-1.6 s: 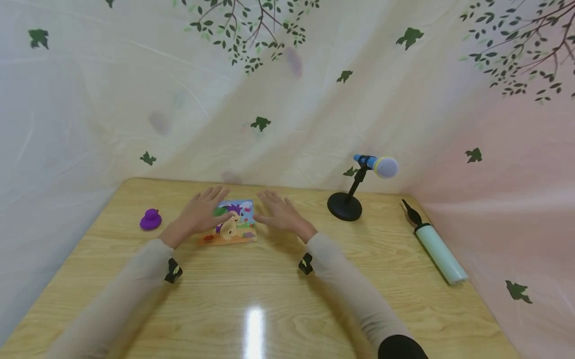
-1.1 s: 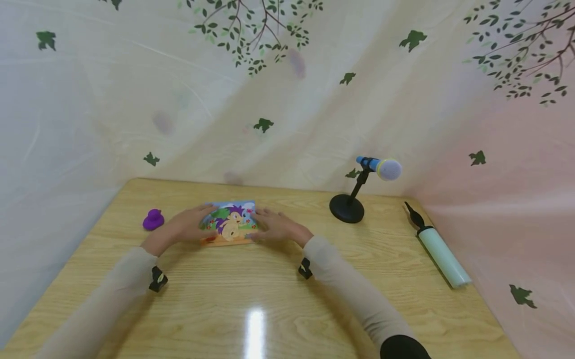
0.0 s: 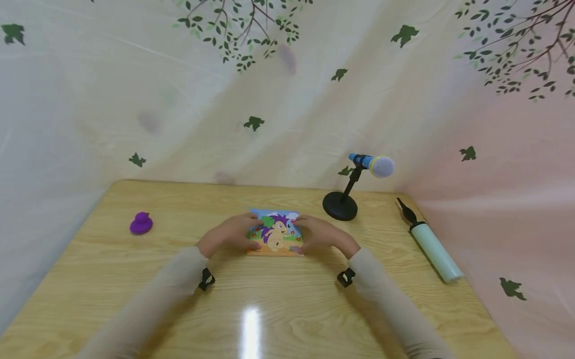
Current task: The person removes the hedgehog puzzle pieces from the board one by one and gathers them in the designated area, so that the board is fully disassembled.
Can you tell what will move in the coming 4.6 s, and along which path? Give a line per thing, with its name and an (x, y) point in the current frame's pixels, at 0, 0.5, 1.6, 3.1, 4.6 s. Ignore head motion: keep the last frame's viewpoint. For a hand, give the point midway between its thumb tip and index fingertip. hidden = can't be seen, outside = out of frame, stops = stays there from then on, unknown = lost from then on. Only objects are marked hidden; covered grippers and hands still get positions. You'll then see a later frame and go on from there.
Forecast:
hedgehog puzzle board: (275, 233) (290, 239) stops
blue and green puzzle piece: (261, 217) (274, 223) stops
purple and green puzzle piece: (277, 218) (289, 223) stops
blue, pink and purple puzzle piece: (291, 219) (304, 224) stops
left hand: (263, 234) (272, 239) (275, 227) stops
right hand: (295, 237) (309, 242) unknown

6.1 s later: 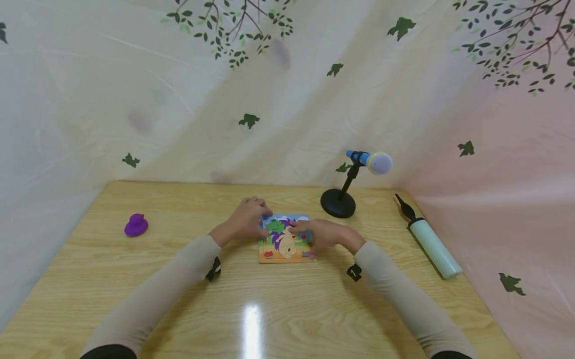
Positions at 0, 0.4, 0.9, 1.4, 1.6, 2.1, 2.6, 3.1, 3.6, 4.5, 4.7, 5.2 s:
blue and green puzzle piece: (271, 221) (266, 219) (228, 217) (194, 230) (190, 230) stops
left hand: (271, 224) (265, 220) (230, 219) (196, 229) (191, 229) (190, 228) (190, 228) (191, 229) (232, 219) (281, 226) stops

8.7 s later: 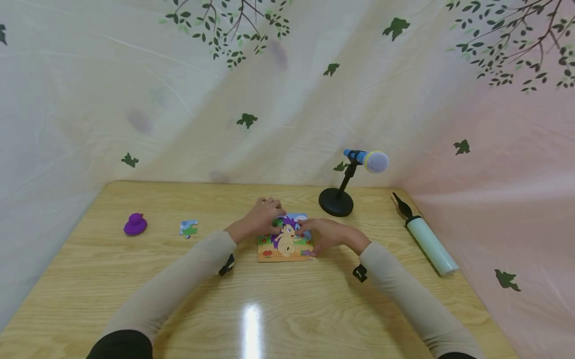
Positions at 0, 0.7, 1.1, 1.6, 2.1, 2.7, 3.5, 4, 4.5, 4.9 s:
purple and green puzzle piece: (285, 221) (281, 219) (267, 217) (242, 221) (220, 227) (212, 227) stops
left hand: (285, 222) (281, 220) (267, 219) (241, 222) (219, 228) (211, 228) (213, 227) (213, 227) (213, 228) (227, 225)

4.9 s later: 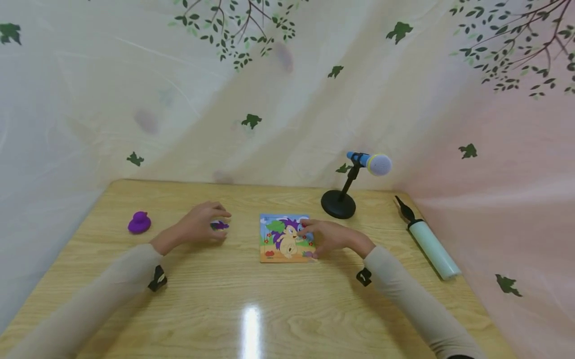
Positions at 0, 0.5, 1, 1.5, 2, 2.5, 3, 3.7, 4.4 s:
left hand: (230, 224) (270, 221) (296, 225) (303, 225) stops

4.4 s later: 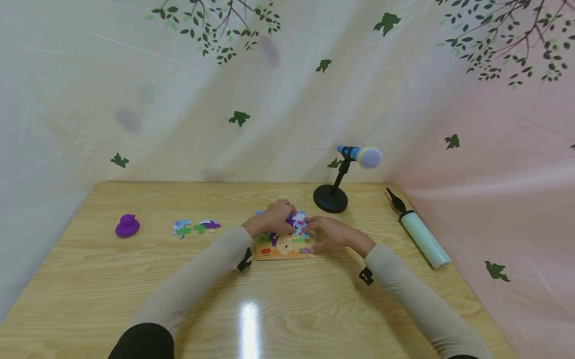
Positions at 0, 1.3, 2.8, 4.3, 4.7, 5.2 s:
blue, pink and purple puzzle piece: (298, 220) (297, 220) (291, 217) (232, 225) stops
left hand: (297, 223) (297, 222) (288, 217) (231, 223) stops

